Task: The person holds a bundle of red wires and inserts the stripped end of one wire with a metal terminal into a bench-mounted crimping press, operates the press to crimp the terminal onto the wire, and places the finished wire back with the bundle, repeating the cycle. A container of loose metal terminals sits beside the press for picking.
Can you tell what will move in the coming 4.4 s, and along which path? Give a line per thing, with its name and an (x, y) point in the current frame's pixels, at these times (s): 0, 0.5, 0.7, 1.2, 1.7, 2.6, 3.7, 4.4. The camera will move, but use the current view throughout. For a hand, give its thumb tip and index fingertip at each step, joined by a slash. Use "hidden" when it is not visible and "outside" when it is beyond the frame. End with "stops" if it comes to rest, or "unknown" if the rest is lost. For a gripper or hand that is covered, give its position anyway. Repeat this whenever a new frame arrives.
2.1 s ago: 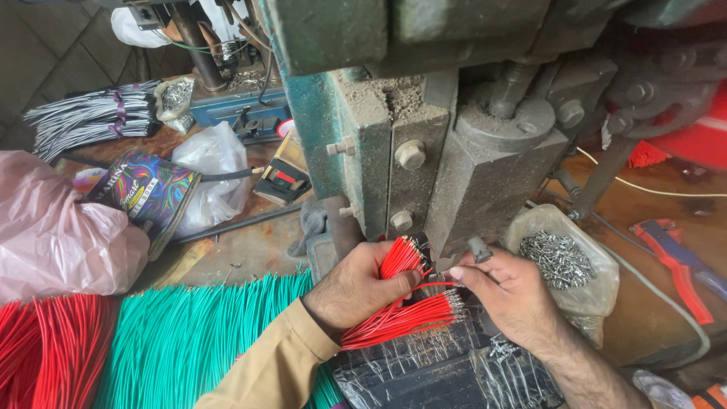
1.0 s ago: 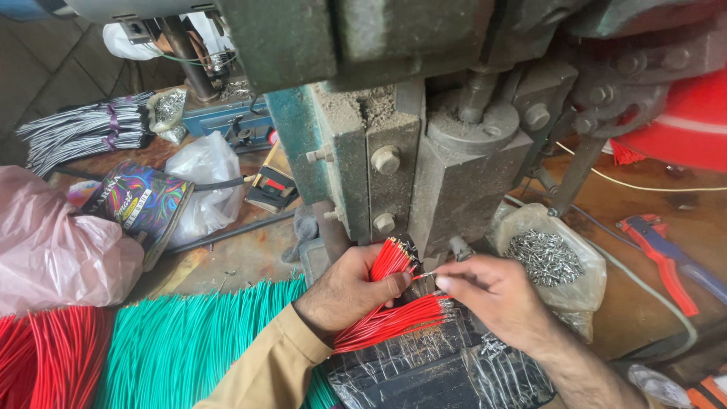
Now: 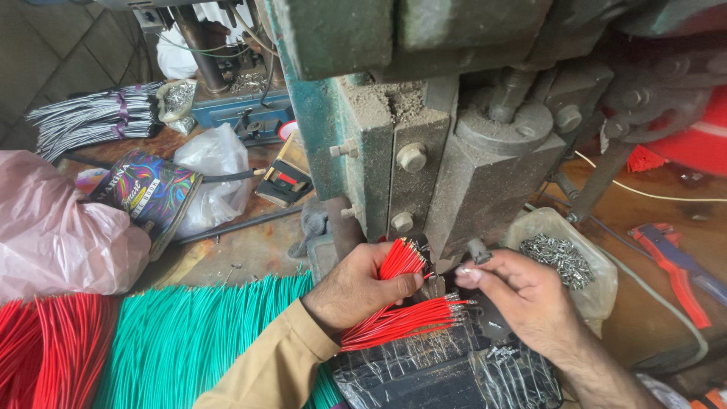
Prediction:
small metal terminal: hidden hidden hidden (493, 323) (479, 275) (442, 275) hidden hidden
small metal terminal: hidden hidden hidden hidden hidden hidden (479, 276) (440, 275)
right hand: (477, 279)/(467, 272) (451, 278)/(447, 277) (454, 280)/(449, 279) (500, 329)/(494, 312) (491, 283)/(482, 276) (457, 285)/(450, 277) (490, 289)/(482, 276) (453, 281)/(448, 275)

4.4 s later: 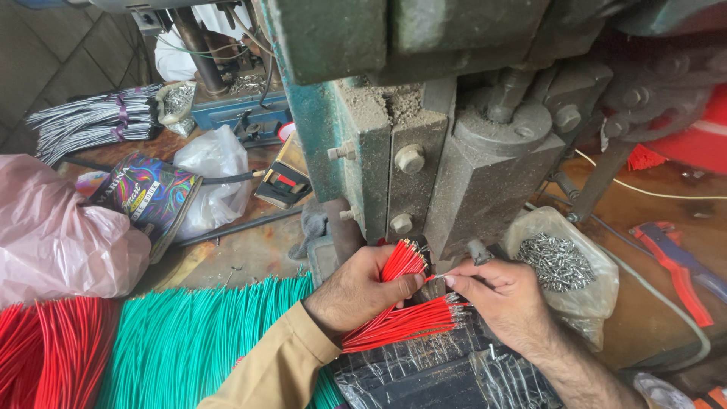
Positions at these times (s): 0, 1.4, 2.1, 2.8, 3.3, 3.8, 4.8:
small metal terminal: hidden (503, 303) (440, 277) hidden hidden hidden hidden
small metal terminal: hidden hidden hidden hidden hidden (488, 278) (442, 275)
left hand: (422, 282)/(420, 286) (429, 293)/(423, 287) (423, 283)/(423, 285) (429, 301)/(425, 289) (425, 284)/(420, 290) stops
right hand: (454, 282)/(448, 276) (512, 317)/(509, 299) (454, 280)/(448, 278) (487, 315)/(479, 304) (502, 324)/(493, 313) (495, 291)/(487, 275) (457, 282)/(451, 279)

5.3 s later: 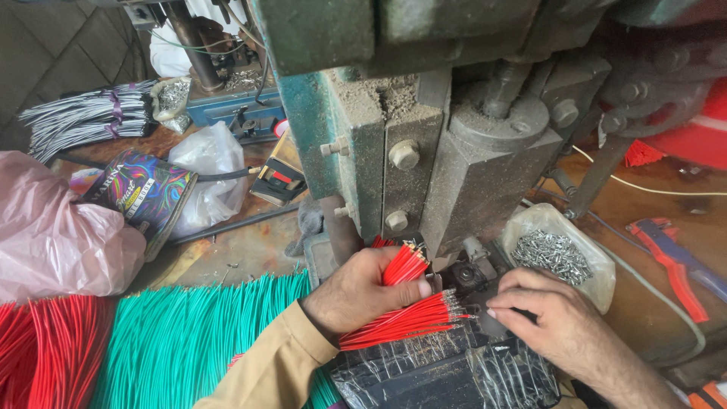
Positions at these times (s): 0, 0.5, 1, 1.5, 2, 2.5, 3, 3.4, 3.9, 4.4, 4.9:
small metal terminal: hidden (481, 286) (466, 265) (480, 265) (474, 272) (439, 272) hidden hidden hidden hidden hidden
left hand: (426, 290)/(416, 286) (419, 284)/(416, 281) (418, 283)/(416, 281) (418, 280)/(418, 285) (421, 282)/(419, 282) (417, 276)/(414, 280) (420, 278)/(416, 282) (427, 299)/(418, 287) (425, 286)/(419, 284) (415, 278)/(413, 282) (418, 282)/(418, 283)
right hand: (496, 313)/(493, 299) (491, 291)/(484, 284) (477, 273)/(470, 269) (490, 276)/(483, 264) (481, 280)/(479, 271) (452, 275)/(447, 272) (450, 277)/(449, 279) (494, 314)/(483, 306) (507, 308)/(503, 304) (453, 274)/(449, 272) (450, 277)/(444, 277)

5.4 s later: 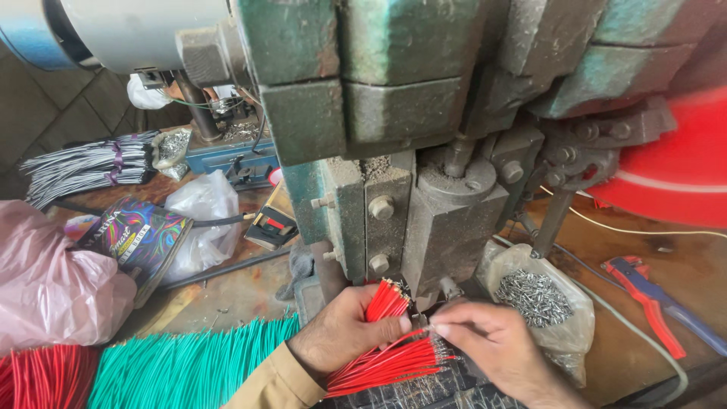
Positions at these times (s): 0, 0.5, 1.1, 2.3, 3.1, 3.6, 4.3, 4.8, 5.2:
small metal terminal: hidden hidden (505, 348) (425, 312) (421, 313) hidden hidden hidden hidden
small metal terminal: hidden hidden hidden hidden hidden hidden (483, 344) (480, 343) (474, 320)
left hand: (409, 326)/(406, 324) (411, 342)/(403, 327) (410, 327)/(403, 328) (401, 317)/(400, 320) (409, 319)/(404, 324) (407, 320)/(401, 329) stops
right hand: (447, 330)/(438, 324) (528, 310)/(522, 295) (513, 346)/(509, 341) (440, 317)/(432, 311) (438, 321)/(430, 317) (494, 364)/(484, 346) (488, 351)/(486, 336) (486, 346)/(491, 336) (478, 325)/(478, 320)

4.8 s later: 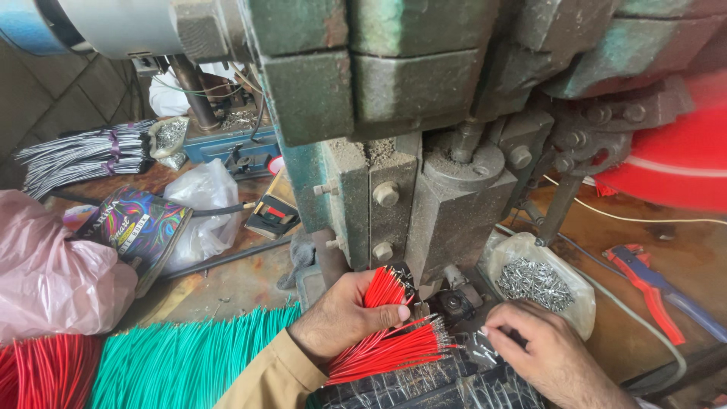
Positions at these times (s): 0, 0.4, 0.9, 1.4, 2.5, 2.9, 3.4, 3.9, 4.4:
small metal terminal: (483, 331) (477, 308) (427, 300) (426, 301) hidden hidden hidden hidden hidden
small metal terminal: hidden hidden hidden hidden (467, 303) (427, 300) hidden hidden hidden
small metal terminal: hidden hidden hidden hidden hidden hidden hidden (473, 335) (426, 300)
right hand: (489, 333)/(494, 324) (481, 313)/(480, 308) (438, 304)/(432, 302) (438, 306)/(433, 304) (483, 311)/(470, 301) (438, 302)/(433, 300) (437, 304)/(433, 303) (483, 342)/(477, 323) (454, 306)/(444, 299)

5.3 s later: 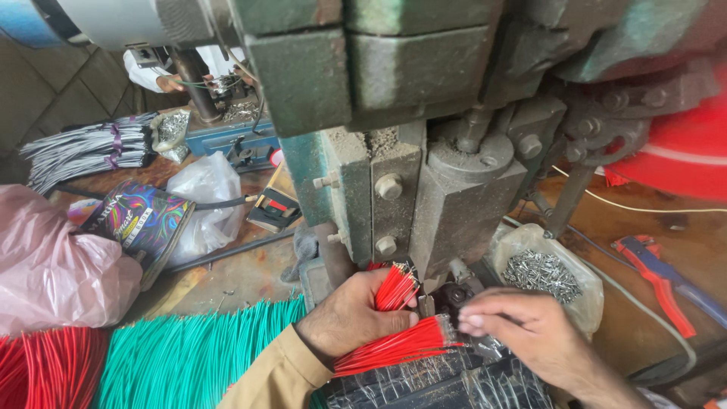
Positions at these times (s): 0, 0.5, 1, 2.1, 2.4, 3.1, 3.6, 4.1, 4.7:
small metal terminal: hidden (481, 314) (427, 295) hidden hidden hidden hidden hidden hidden
small metal terminal: hidden hidden hidden (478, 327) (433, 295) (427, 298) hidden hidden hidden
small metal terminal: hidden hidden hidden hidden hidden hidden (487, 336) (432, 293) (430, 296)
left hand: (414, 318)/(409, 309) (413, 307)/(410, 304) (408, 300)/(407, 304) (412, 308)/(408, 308) (410, 302)/(408, 304) (413, 306)/(410, 306) (411, 308)/(406, 308) (406, 301)/(405, 303) (410, 301)/(407, 303)
right hand: (476, 321)/(466, 313) (484, 316)/(482, 309) (441, 296)/(437, 296) (487, 331)/(483, 325) (453, 297)/(445, 292) (452, 309)/(442, 303) (490, 342)/(502, 335) (448, 298)/(440, 292) (442, 301)/(437, 299)

